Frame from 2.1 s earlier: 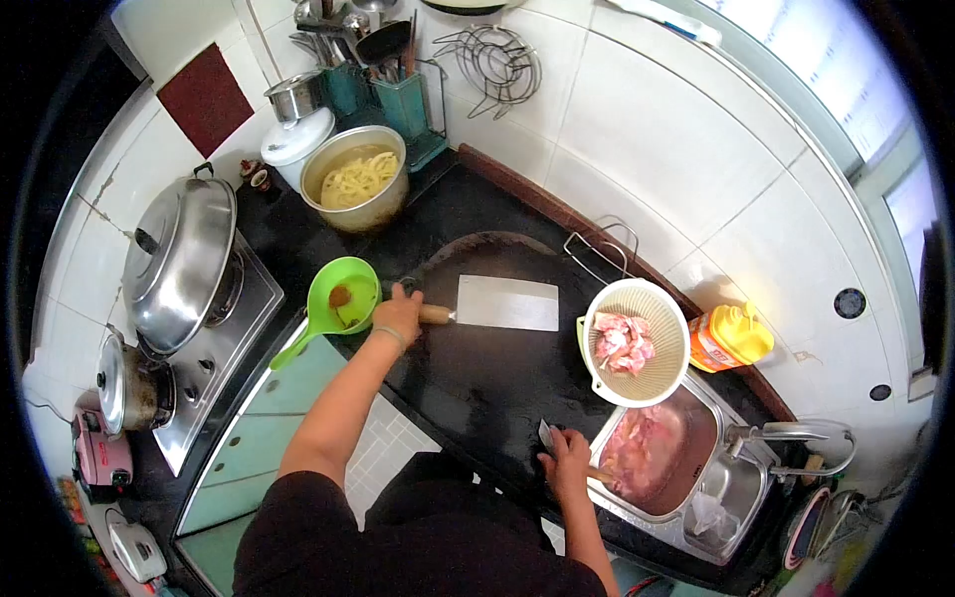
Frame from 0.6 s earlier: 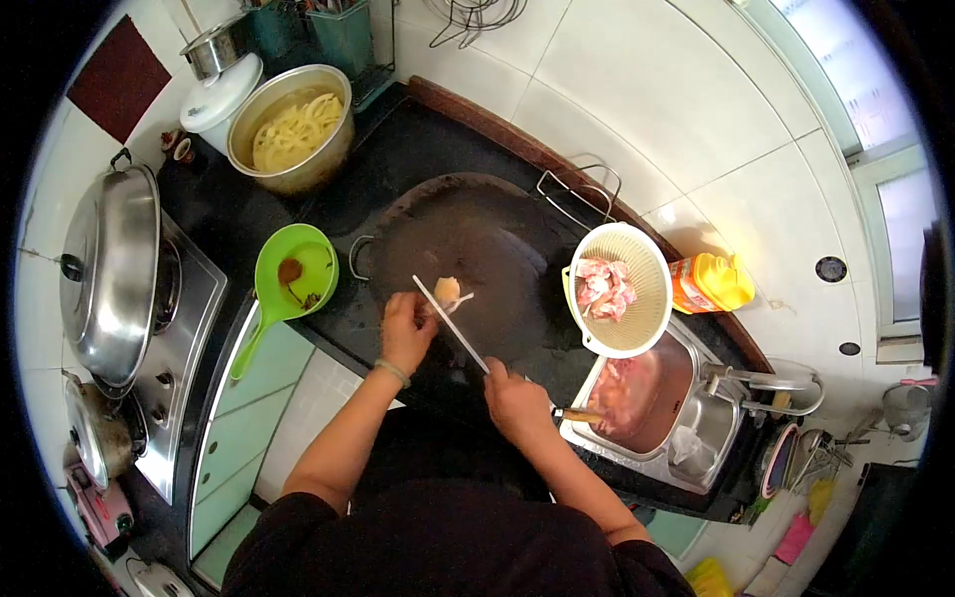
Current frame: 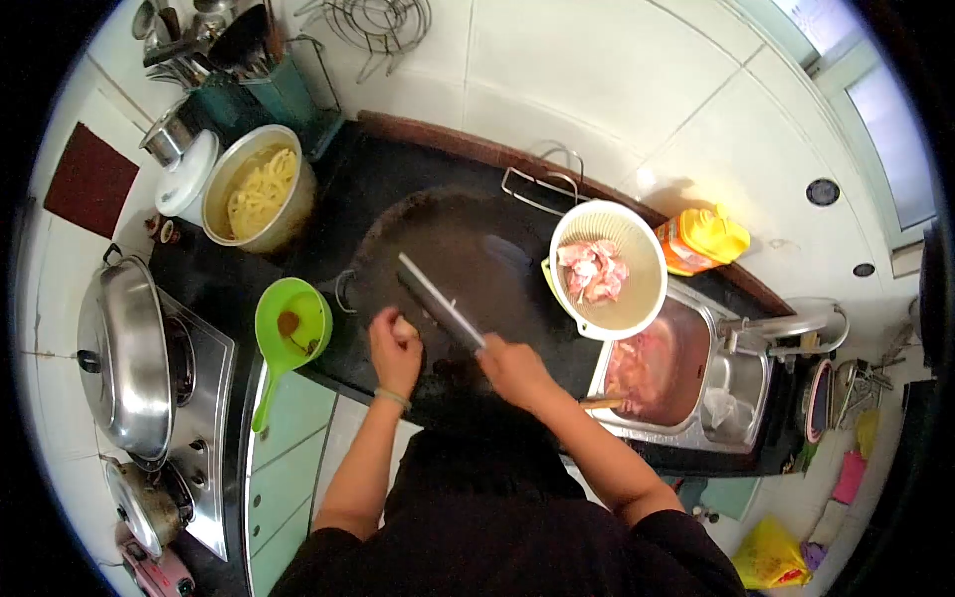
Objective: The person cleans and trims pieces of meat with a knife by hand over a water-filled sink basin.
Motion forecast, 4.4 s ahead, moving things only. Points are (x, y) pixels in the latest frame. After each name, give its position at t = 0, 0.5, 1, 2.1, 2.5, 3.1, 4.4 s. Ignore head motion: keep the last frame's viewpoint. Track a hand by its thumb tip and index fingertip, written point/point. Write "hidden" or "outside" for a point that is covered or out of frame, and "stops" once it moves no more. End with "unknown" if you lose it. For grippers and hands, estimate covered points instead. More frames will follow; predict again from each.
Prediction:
wide cleaver with wooden handle: (443, 306) (475, 265) (482, 276) stops
small knife with wooden handle: (591, 403) (591, 403) (567, 404) (711, 441) (714, 447) (734, 413) (743, 448)
small meat piece with skin: (403, 328) (421, 308) hidden hidden hidden hidden hidden
pink and white meat chunk: hidden hidden hidden hidden (728, 388) (738, 403) (750, 437)
left hand: (409, 334)/(397, 314) (429, 310)/(420, 297) (646, 293)/(649, 261) (677, 395)/(671, 394) (727, 389)/(731, 388) (747, 394)/(745, 388) (755, 437)/(760, 422)
right hand: (482, 358)/(486, 348) (515, 326)/(505, 303) (576, 416)/(574, 400) (716, 452)/(717, 446) (717, 445)/(722, 435) (746, 420)/(739, 417) (755, 460)/(760, 455)

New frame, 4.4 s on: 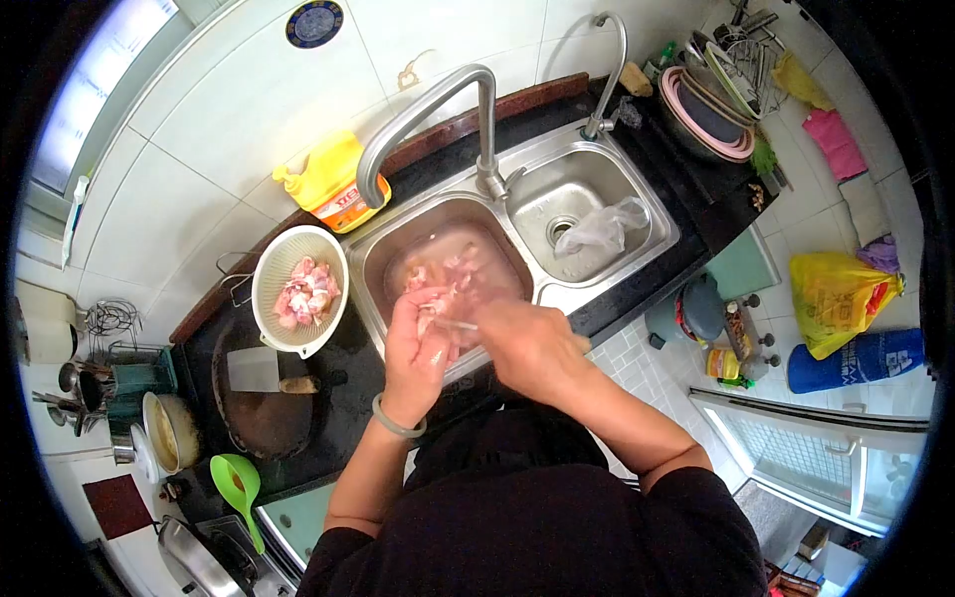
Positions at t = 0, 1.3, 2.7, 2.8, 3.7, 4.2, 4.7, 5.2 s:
small knife with wooden handle: (480, 328) (496, 279) (483, 294) (477, 299) (482, 288) (477, 325) (477, 339) (480, 307)
pink and white meat chunk: (434, 325) (460, 313) (432, 326) (432, 324) (434, 315) stops
left hand: (444, 318)/(443, 291) (454, 332)/(458, 313) (423, 314)/(441, 289) (424, 317)/(444, 293) (424, 312)/(440, 278) (431, 322)/(403, 267) (429, 326)/(398, 267) (424, 324)/(387, 263)
right hand: (489, 337)/(483, 327) (474, 299)/(469, 277) (486, 312)/(491, 305) (488, 311)/(493, 304) (493, 301)/(500, 299) (488, 332)/(483, 322) (489, 340)/(483, 332) (496, 325)/(490, 317)

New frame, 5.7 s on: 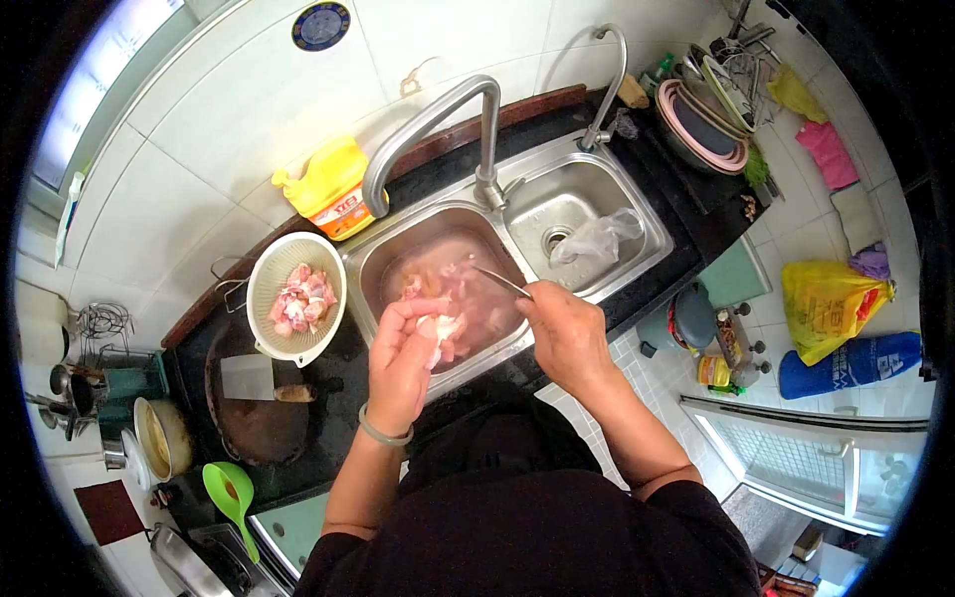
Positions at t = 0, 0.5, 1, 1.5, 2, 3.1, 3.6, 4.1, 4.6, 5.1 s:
small knife with wooden handle: (515, 288) (498, 320) (477, 340) (478, 333) (540, 271) (549, 275) (602, 279) (592, 276) (504, 278) (508, 270)
pink and white meat chunk: (440, 331) (446, 348) (441, 359) (439, 357) (425, 311) (289, 304) hidden hidden hidden hidden
left hand: (430, 322)/(434, 302) (437, 333)/(444, 323) (431, 332)/(439, 326) (430, 326)/(443, 321) (374, 297)/(424, 276) (313, 289)/(327, 277) (437, 295)/(431, 290) (476, 310)/(476, 301) (464, 310)/(448, 266) (454, 316)/(471, 304)
right hand: (527, 305)/(530, 300) (502, 329)/(501, 321) (489, 346)/(488, 339) (494, 335)/(489, 327) (543, 284)/(550, 287) (557, 290)/(555, 295) (604, 289)/(605, 297) (595, 287)/(595, 293) (490, 281)/(492, 271) (493, 284)/(492, 264)

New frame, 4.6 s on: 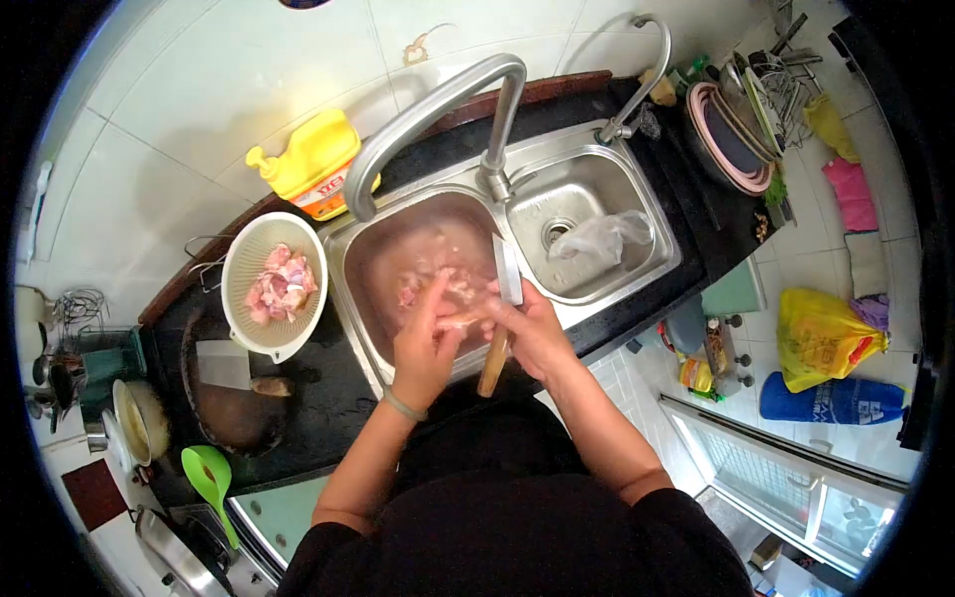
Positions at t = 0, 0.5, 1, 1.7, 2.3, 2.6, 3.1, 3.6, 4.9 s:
small knife with wooden handle: (506, 298) (515, 305) (527, 286) (496, 302) (480, 320) (474, 334) (454, 353) (497, 285) (450, 369)
long meat piece with yellowish skin: (464, 316) (471, 338) (460, 324) (424, 315) (413, 329) (415, 319) (420, 327) (428, 335) (417, 343)
left hand: (457, 329)/(443, 278) (447, 347)/(467, 331) (452, 353)/(455, 329) (421, 329)/(423, 322) (413, 337)/(407, 342) (416, 337)/(414, 334) (415, 339)/(424, 315) (419, 345)/(432, 326) (425, 355)/(439, 326)
right hand: (490, 301)/(492, 288) (497, 321)/(497, 295) (520, 302)/(520, 289) (506, 330)/(508, 319) (480, 335)/(478, 325) (476, 341)/(464, 334) (470, 358)/(462, 346) (499, 312)/(501, 310) (487, 367)/(470, 358)

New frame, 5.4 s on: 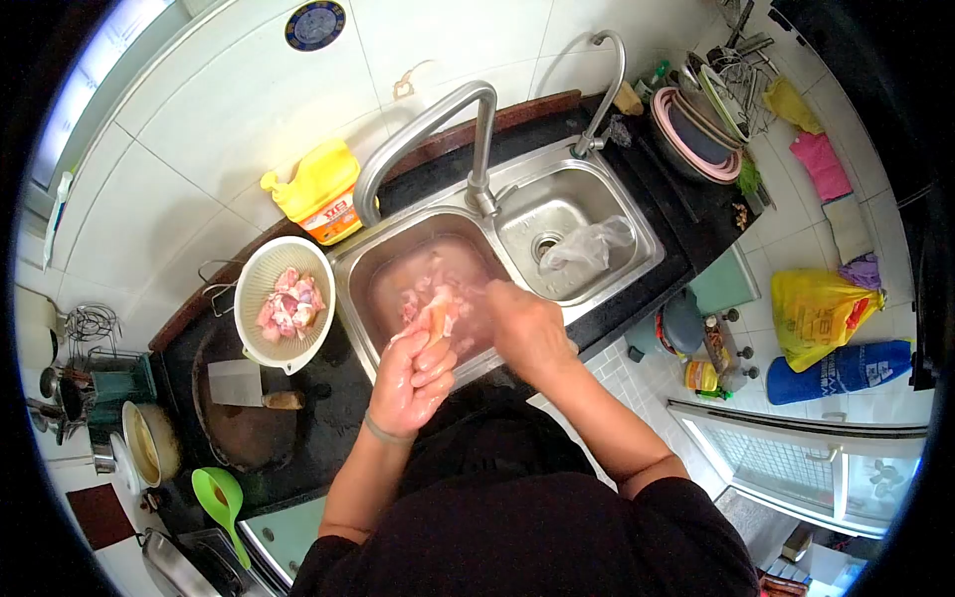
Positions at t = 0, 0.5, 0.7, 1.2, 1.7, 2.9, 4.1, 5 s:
small knife with wooden handle: (489, 294) (445, 339) (482, 308) (491, 297) (514, 280) (513, 283) (475, 347) (524, 205)
long meat piece with yellowish skin: (436, 316) (434, 309) (431, 322) (462, 337) (464, 337) (456, 341) (454, 339) (396, 235)
left hand: (426, 326)/(453, 302) (410, 326)/(420, 314) (416, 331)/(425, 330) (433, 338)/(462, 319) (467, 343)/(477, 329) (449, 344)/(466, 316) (438, 338)/(444, 311) (388, 224)/(392, 231)
right hand: (489, 311)/(491, 297) (466, 341)/(462, 320) (479, 326)/(478, 309) (476, 304)/(473, 299) (499, 285)/(491, 286) (518, 307)/(524, 300) (493, 349)/(487, 335) (518, 194)/(511, 196)

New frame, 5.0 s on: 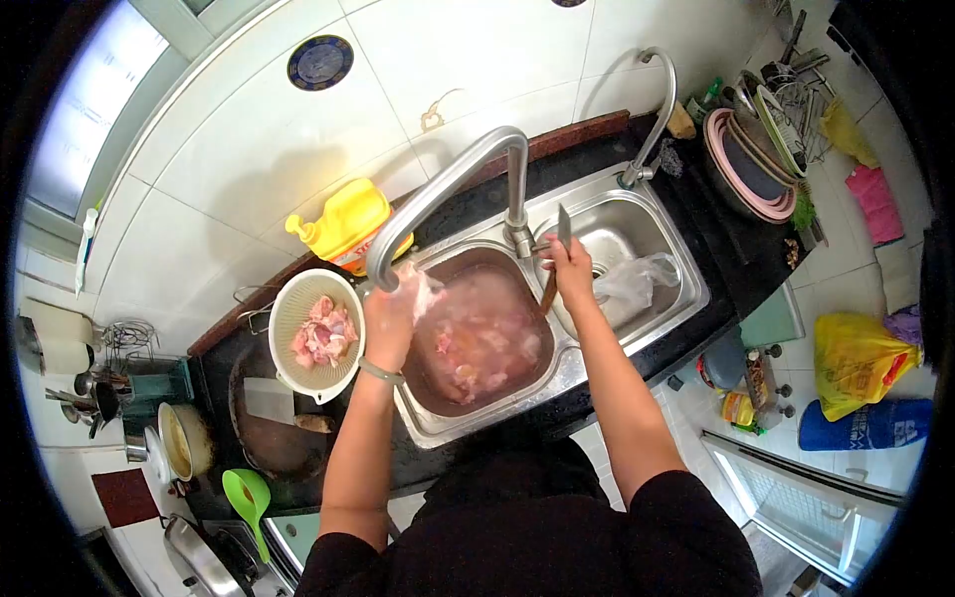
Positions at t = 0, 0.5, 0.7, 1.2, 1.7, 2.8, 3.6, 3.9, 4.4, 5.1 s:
small knife with wooden handle: (561, 251) (429, 306) (416, 316) (448, 317) (416, 335) (564, 259) (494, 332) (496, 329) (471, 369) (466, 389)
long meat piece with yellowish skin: (419, 291) (401, 309) (392, 315) (404, 330) (405, 340) (428, 295) (450, 347) (459, 362) (439, 365) (421, 367)
main faucet lever: (542, 239) (521, 240) (521, 240) (521, 240) (521, 240) (536, 246) (530, 240) stops
left hand: (411, 281)/(417, 285) (393, 312)/(392, 299) (382, 319)/(383, 306) (401, 326)/(401, 315) (395, 331)/(400, 327) (413, 273)/(431, 273) (449, 367)/(448, 337) (455, 389)/(455, 357) (440, 380)/(438, 360) (417, 384)/(417, 373)
right hand: (555, 239)/(548, 239) (431, 313)/(435, 308) (420, 322)/(422, 317) (441, 325)/(432, 287) (434, 360)/(409, 312) (554, 245)/(555, 248) (472, 327)/(470, 311) (467, 342)/(469, 338) (476, 392)/(469, 368) (475, 404)/(464, 401)

